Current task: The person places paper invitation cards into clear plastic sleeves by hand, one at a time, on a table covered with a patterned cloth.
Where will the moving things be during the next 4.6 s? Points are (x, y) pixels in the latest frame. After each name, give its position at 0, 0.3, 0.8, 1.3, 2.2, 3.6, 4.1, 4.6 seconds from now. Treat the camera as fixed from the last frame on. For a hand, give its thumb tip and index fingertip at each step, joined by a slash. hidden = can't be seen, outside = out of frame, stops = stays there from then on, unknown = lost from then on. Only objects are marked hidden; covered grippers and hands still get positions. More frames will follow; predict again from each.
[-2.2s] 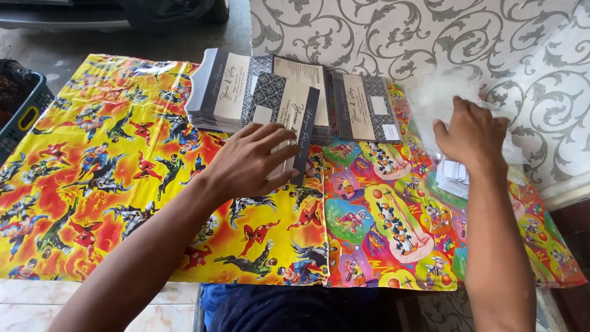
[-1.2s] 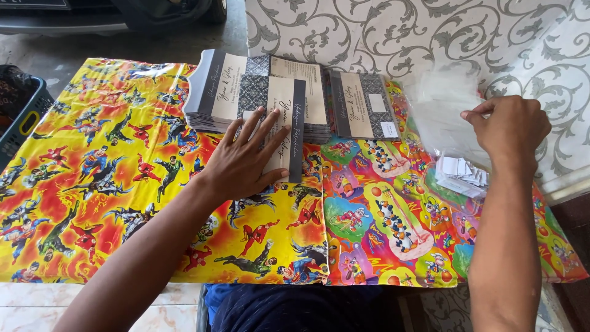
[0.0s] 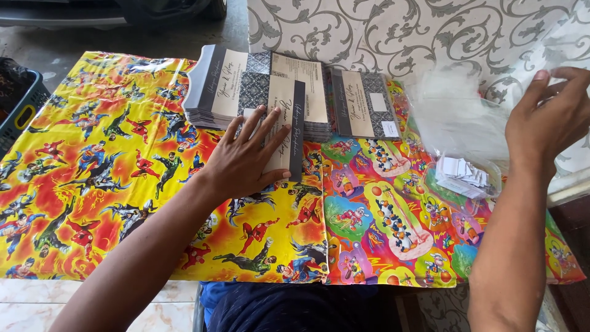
clear plastic sleeve: (521, 83) (513, 73) (518, 72) (369, 98) (325, 118) (314, 114) (304, 128) (300, 134)
left hand: (290, 174)/(290, 126) (290, 174)/(290, 126) (292, 174)/(291, 126) (297, 147)/(288, 104) (276, 130)/(274, 102) (308, 97)/(310, 78) (288, 87)/(273, 70) (283, 90)/(282, 81)
right hand: (545, 74)/(554, 77) (545, 69)/(554, 67) (559, 65)/(571, 58) (372, 111)/(376, 97) (379, 101)/(370, 104) (332, 94)/(333, 73) (326, 98)/(324, 96) (318, 107)/(310, 97)

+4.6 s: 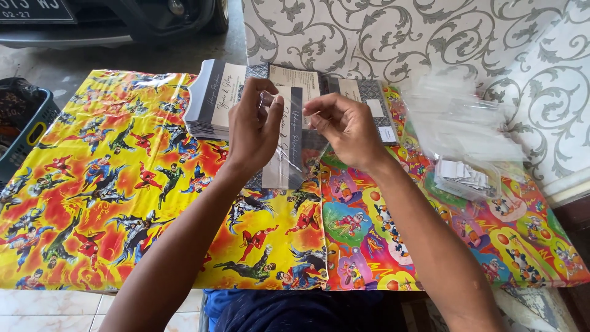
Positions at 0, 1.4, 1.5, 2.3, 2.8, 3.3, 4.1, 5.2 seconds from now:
navy and cream invitation card: (271, 136) (271, 136) (271, 136) (271, 136) (271, 136) (271, 136) (279, 132) (352, 92)
clear plastic sleeve: (295, 143) (295, 144) (292, 144) (291, 135) (292, 134) (301, 153) (273, 126) (264, 128)
left hand: (277, 101)/(276, 92) (279, 113)/(283, 88) (277, 113)/(280, 84) (267, 108)/(272, 75) (266, 108)/(273, 77) (289, 128)/(301, 98) (257, 105)/(264, 69) (264, 117)/(274, 82)
right hand: (312, 116)/(303, 107) (317, 118)/(318, 99) (322, 114)/(323, 100) (324, 113)/(320, 106) (337, 117)/(318, 108) (319, 122)/(311, 109) (307, 142)/(308, 142) (397, 70)/(388, 63)

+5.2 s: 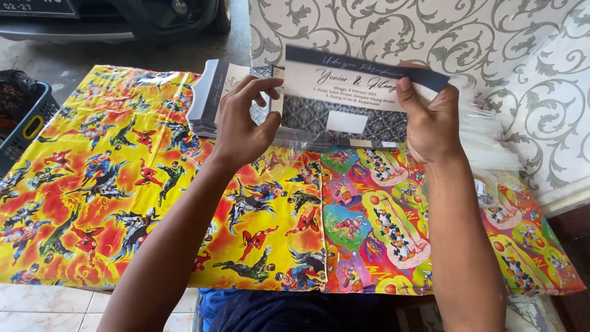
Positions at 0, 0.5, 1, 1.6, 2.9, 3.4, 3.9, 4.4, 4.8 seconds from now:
navy and cream invitation card: (358, 97) (351, 117) (352, 122) (353, 123) (351, 133) (356, 125) (343, 128) (336, 121) (324, 122)
clear plastic sleeve: (269, 129) (267, 130) (270, 134) (273, 138) (277, 147) (265, 134) (270, 135) (264, 129) (271, 128)
left hand: (270, 119)/(281, 85) (272, 119)/(279, 81) (277, 123)/(287, 86) (279, 123)/(290, 89) (288, 109)/(292, 91) (321, 167)/(300, 84) (314, 184)/(314, 94) (310, 181)/(315, 89) (320, 189)/(314, 90)
right hand: (402, 77)/(393, 70) (382, 91)/(371, 86) (381, 95)/(368, 89) (384, 96)/(373, 94) (381, 97)/(368, 98) (381, 94)/(371, 94) (375, 95)/(367, 95) (371, 104)/(372, 85) (361, 108)/(364, 84)

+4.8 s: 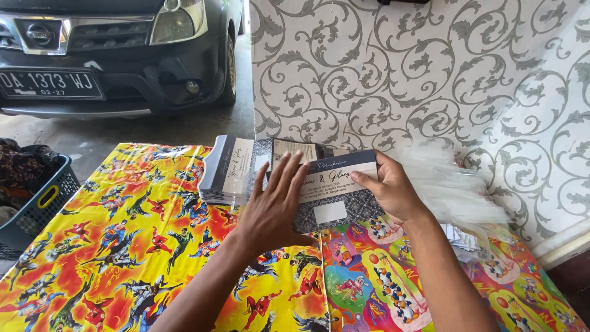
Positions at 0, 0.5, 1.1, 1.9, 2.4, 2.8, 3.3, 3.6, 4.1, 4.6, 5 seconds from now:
navy and cream invitation card: (318, 189) (310, 190) (302, 183) (288, 190) (279, 193) (274, 194) (272, 196) (276, 197) (278, 197) (268, 223) (267, 223)
clear plastic sleeve: (272, 196) (277, 194) (281, 187) (280, 191) (276, 193) (274, 194) (272, 196) (278, 196) (279, 197) (270, 222) (269, 222)
left hand: (319, 249)/(308, 163) (310, 234)/(301, 157) (307, 228)/(296, 152) (311, 228)/(302, 160) (311, 230)/(305, 162) (312, 232)/(305, 163) (311, 232)/(305, 165) (311, 232)/(306, 163) (316, 237)/(307, 164) (310, 189)/(280, 162) (297, 183)/(286, 181)
right hand: (349, 175)/(350, 156) (345, 178)/(346, 159) (363, 163)/(361, 157) (352, 169)/(351, 163) (343, 174)/(343, 168) (337, 177)/(335, 172) (331, 183)/(328, 178) (334, 177)/(338, 165) (329, 182)/(326, 180) (315, 193)/(315, 189) (316, 192)/(316, 189)

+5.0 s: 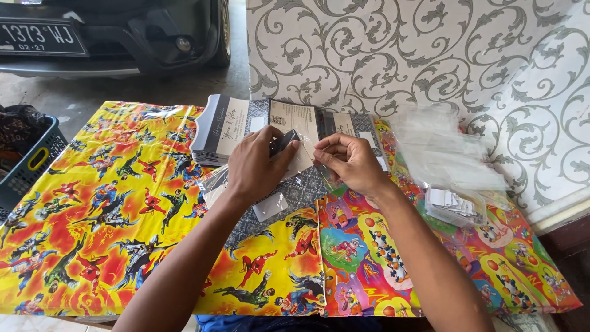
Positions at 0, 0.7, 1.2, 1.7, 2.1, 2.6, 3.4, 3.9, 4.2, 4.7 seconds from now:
small white name label: hidden hidden hidden hidden (438, 192) (443, 186) (443, 186) (414, 153) (356, 138) (320, 139)
right hand: (315, 154)/(315, 150) (413, 173)/(412, 172) (439, 208)/(439, 194) (439, 204)/(439, 199) (444, 192)/(440, 190) (456, 183)/(452, 188) (453, 180)/(449, 180) (427, 150)/(421, 143) (364, 140)/(362, 133) (328, 143)/(330, 136)

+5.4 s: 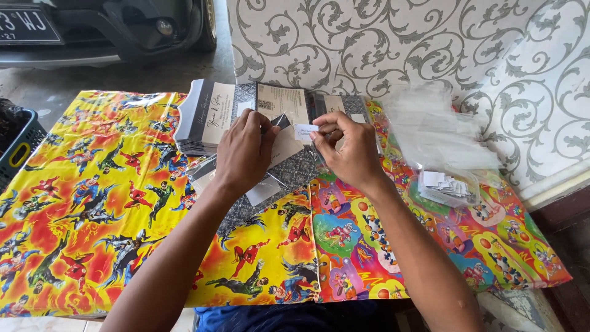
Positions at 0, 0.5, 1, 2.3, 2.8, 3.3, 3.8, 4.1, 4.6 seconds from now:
navy and cream invitation card: (254, 172) (254, 170) (253, 171) (252, 169) (249, 168) (269, 180) (287, 193) (288, 189) (316, 200)
clear plastic sleeve: (257, 171) (256, 169) (256, 170) (254, 167) (252, 166) (271, 177) (288, 189) (289, 185) (316, 195)
small white name label: (306, 132) (301, 146) (296, 153) (288, 179) (288, 174) (305, 176) (322, 177) (324, 174) (341, 173)
left hand: (275, 128)/(267, 132) (276, 126)/(266, 130) (277, 127)/(267, 132) (272, 122)/(265, 127) (264, 118)/(259, 122) (272, 126)/(259, 116) (274, 131)/(269, 123) (265, 123)/(268, 118) (278, 140)/(280, 138)
right hand: (316, 132)/(314, 126) (311, 137)/(308, 136) (307, 142)/(304, 141) (301, 152)/(309, 133) (304, 154)/(308, 155) (318, 139)/(315, 141) (322, 137)/(318, 139) (323, 128)/(320, 125) (327, 136)/(326, 134)

